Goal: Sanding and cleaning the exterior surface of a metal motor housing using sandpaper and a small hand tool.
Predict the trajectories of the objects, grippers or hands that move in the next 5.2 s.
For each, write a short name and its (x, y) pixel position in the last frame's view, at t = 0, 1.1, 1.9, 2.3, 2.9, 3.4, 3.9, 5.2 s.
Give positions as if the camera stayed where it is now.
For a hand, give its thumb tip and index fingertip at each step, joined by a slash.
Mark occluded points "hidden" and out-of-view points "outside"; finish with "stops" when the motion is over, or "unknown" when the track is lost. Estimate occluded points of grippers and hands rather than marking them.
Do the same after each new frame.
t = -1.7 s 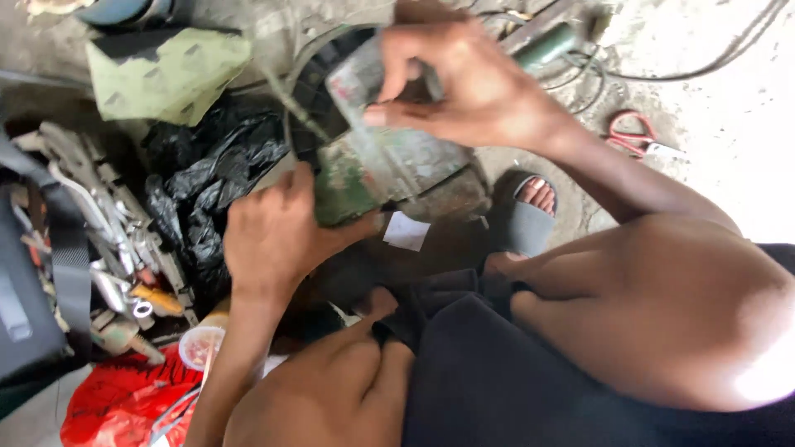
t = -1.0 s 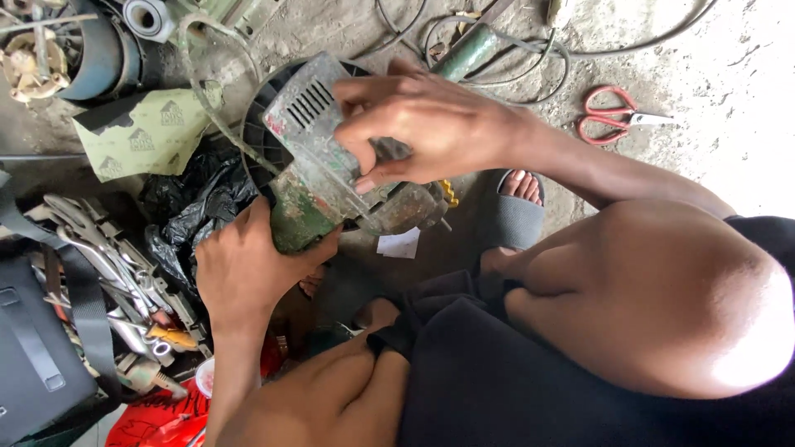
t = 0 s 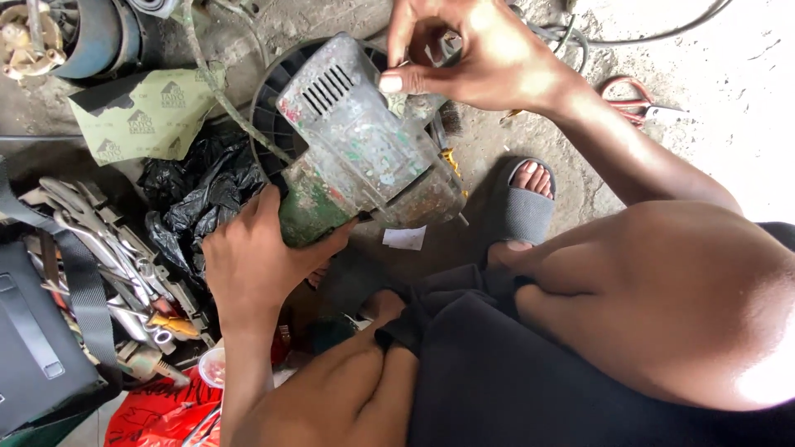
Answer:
gray and green metal motor housing: (360, 143) (370, 154) (366, 157) (365, 156) (368, 154) (369, 155) (371, 156) (359, 147)
small piece of sandpaper: (397, 94) (405, 137) (385, 108) (393, 124) (374, 81) (389, 105) (395, 108) (381, 27)
left hand: (344, 222)/(278, 212) (441, 179)/(300, 75) (437, 174)/(301, 77) (439, 175)/(302, 76) (440, 176)/(309, 77) (441, 172)/(308, 76) (444, 172)/(311, 77) (435, 174)/(291, 48)
right hand: (388, 85)/(398, 68) (553, 340)/(529, 304) (550, 348)/(522, 318) (549, 345)/(521, 314) (545, 353)/(524, 324) (551, 354)/(520, 322) (548, 351)/(525, 328) (391, 25)/(394, 14)

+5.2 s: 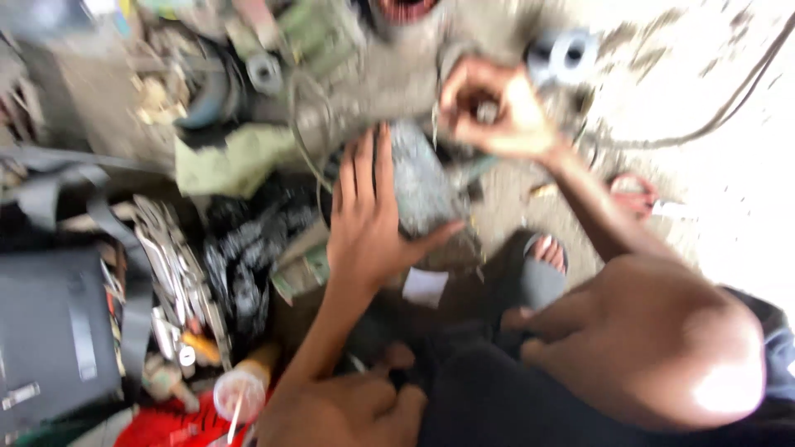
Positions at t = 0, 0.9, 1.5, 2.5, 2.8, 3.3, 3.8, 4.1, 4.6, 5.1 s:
gray and green metal motor housing: (416, 196) (427, 212) (413, 208) (408, 210) (407, 208) (416, 207) (423, 217) stops
small piece of sandpaper: (440, 122) (442, 133) (436, 137) (437, 152) (452, 179) (441, 184) (446, 197) (445, 197) (438, 218) (437, 211)
left hand: (470, 223)/(383, 129) (453, 229)/(436, 171) (467, 251)/(451, 198) (475, 258)/(461, 206) (478, 265)/(462, 215) (467, 246)/(425, 171) (469, 232)/(407, 154) stops
right hand: (446, 121)/(450, 114) (451, 133)/(450, 114) (444, 135)/(442, 120) (443, 150)/(439, 136) (448, 178)/(447, 164) (445, 195)/(436, 176) (446, 208)/(431, 179) (444, 206)/(436, 185) (442, 222)/(438, 206) (442, 203)/(429, 195)

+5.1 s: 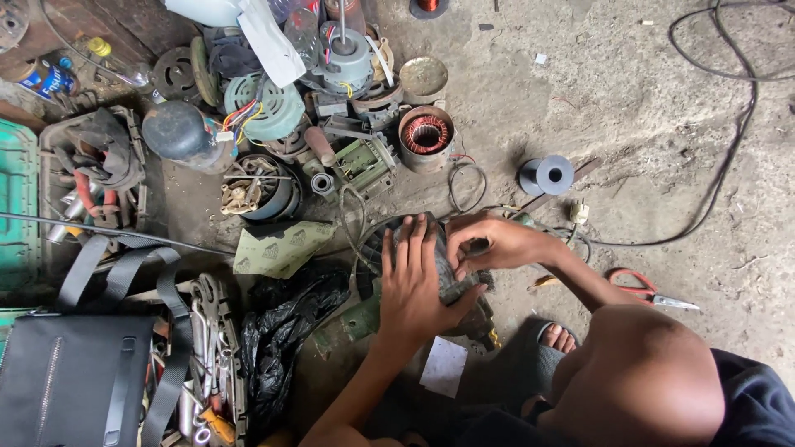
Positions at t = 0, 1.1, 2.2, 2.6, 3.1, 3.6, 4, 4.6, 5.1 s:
small piece of sandpaper: (457, 274) (446, 271) (453, 263) (451, 259) (449, 225) (460, 273) (447, 253) (449, 227) (450, 226)
left hand: (484, 287)/(437, 224) (487, 283)/(439, 228) (485, 299)/(425, 223) (488, 302)/(423, 223) (481, 299)/(422, 222) (480, 296)/(421, 221) (482, 298)/(422, 222) (480, 295)/(423, 223) (480, 318)/(453, 264)
right hand: (461, 267)/(450, 260) (451, 278)/(449, 264) (450, 248)/(459, 240) (455, 280)/(462, 268) (445, 231)/(454, 231) (452, 247)/(457, 244) (447, 241)/(465, 236) (449, 226)/(455, 228) (456, 223)/(461, 229)

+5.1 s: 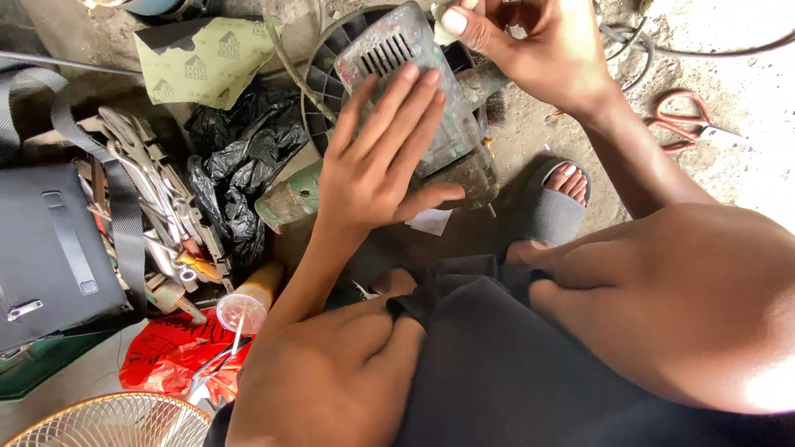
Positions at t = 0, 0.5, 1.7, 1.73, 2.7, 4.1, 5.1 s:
small piece of sandpaper: (445, 27) (443, 38) (440, 39) (439, 40) (444, 35) (448, 35) (580, 57)
left hand: (477, 189)/(444, 104) (476, 177)/(454, 100) (463, 168)/(455, 107) (464, 169)/(458, 113) (492, 195)/(461, 79) (477, 217)/(462, 144) (457, 156)/(455, 131)
right hand: (456, 21)/(463, 33) (450, 31)/(459, 40) (447, 36)/(454, 38) (447, 36)/(454, 38) (456, 31)/(464, 39) (466, 33)/(474, 39) (554, 68)/(553, 48)

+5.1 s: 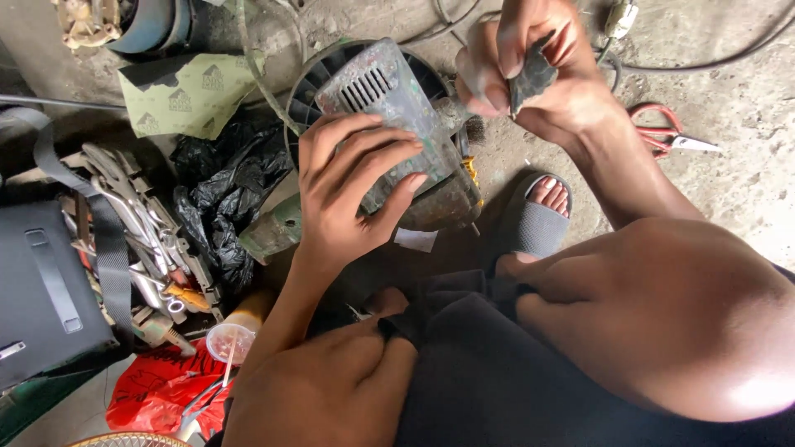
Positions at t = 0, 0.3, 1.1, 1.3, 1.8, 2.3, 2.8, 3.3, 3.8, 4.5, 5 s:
gray and green metal motor housing: (395, 134) (395, 134) (395, 134) (395, 134) (385, 137) (388, 142) (380, 136) (376, 136) (370, 130) (371, 138) (373, 137)
small piece of sandpaper: (532, 75) (452, 136) (407, 168) (417, 165) (430, 159) (405, 147) (398, 147) (384, 146) (359, 124) (364, 132) (360, 131)
left hand: (426, 172)/(422, 149) (435, 187)/(418, 147) (377, 191)/(383, 202) (388, 233)/(320, 156) (406, 212)/(310, 129) (408, 212)/(321, 128) (406, 206)/(315, 119) (399, 198)/(308, 116) (422, 196)/(308, 120) (420, 197)/(304, 130) (418, 198)/(306, 130)
right hand: (508, 87)/(507, 67) (463, 141)/(469, 110) (407, 171)/(405, 164) (423, 166)/(418, 156) (431, 162)/(438, 150) (413, 148)/(435, 147) (395, 148)/(419, 148) (385, 139)/(396, 148) (373, 128)/(389, 134) (368, 131)/(387, 140) (370, 137)/(387, 144)

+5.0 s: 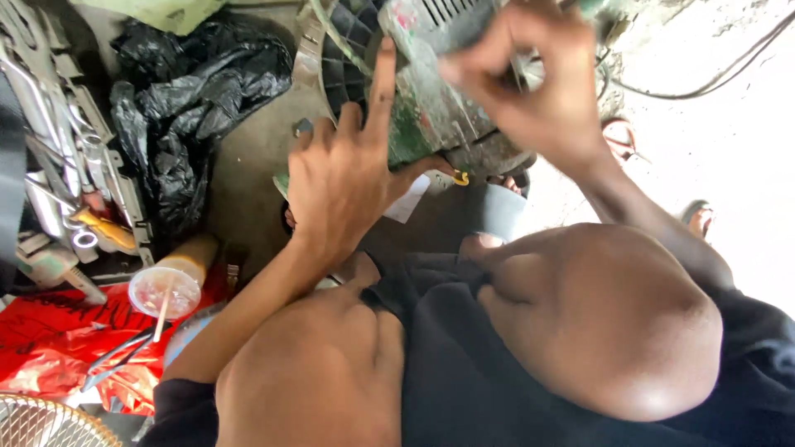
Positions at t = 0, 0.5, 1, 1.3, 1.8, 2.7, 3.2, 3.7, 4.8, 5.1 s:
gray and green metal motor housing: (445, 81) (447, 79) (446, 87) (442, 96) (434, 79) (425, 72) (418, 90) (417, 70) (429, 92) (422, 86)
small piece of sandpaper: (447, 67) (471, 110) (434, 48) (435, 63) (454, 110) (449, 106) (429, 90) (446, 89) (426, 65) (434, 110)
left hand: (452, 161)/(383, 48) (451, 159)/(381, 41) (454, 168)/(380, 52) (446, 176)/(376, 58) (433, 172)/(368, 41) (429, 169)/(360, 35) (416, 192)/(345, 41) (421, 175)/(345, 26) (428, 178)/(359, 42) (426, 171)/(352, 35)
right hand: (451, 78)/(478, 89) (463, 89)/(485, 96) (451, 68)/(466, 70) (446, 79)/(473, 85) (446, 106)/(476, 109) (442, 105)/(471, 107) (444, 88)/(470, 89) (435, 100)/(464, 100) (430, 83)/(459, 85) (434, 107)/(466, 104)

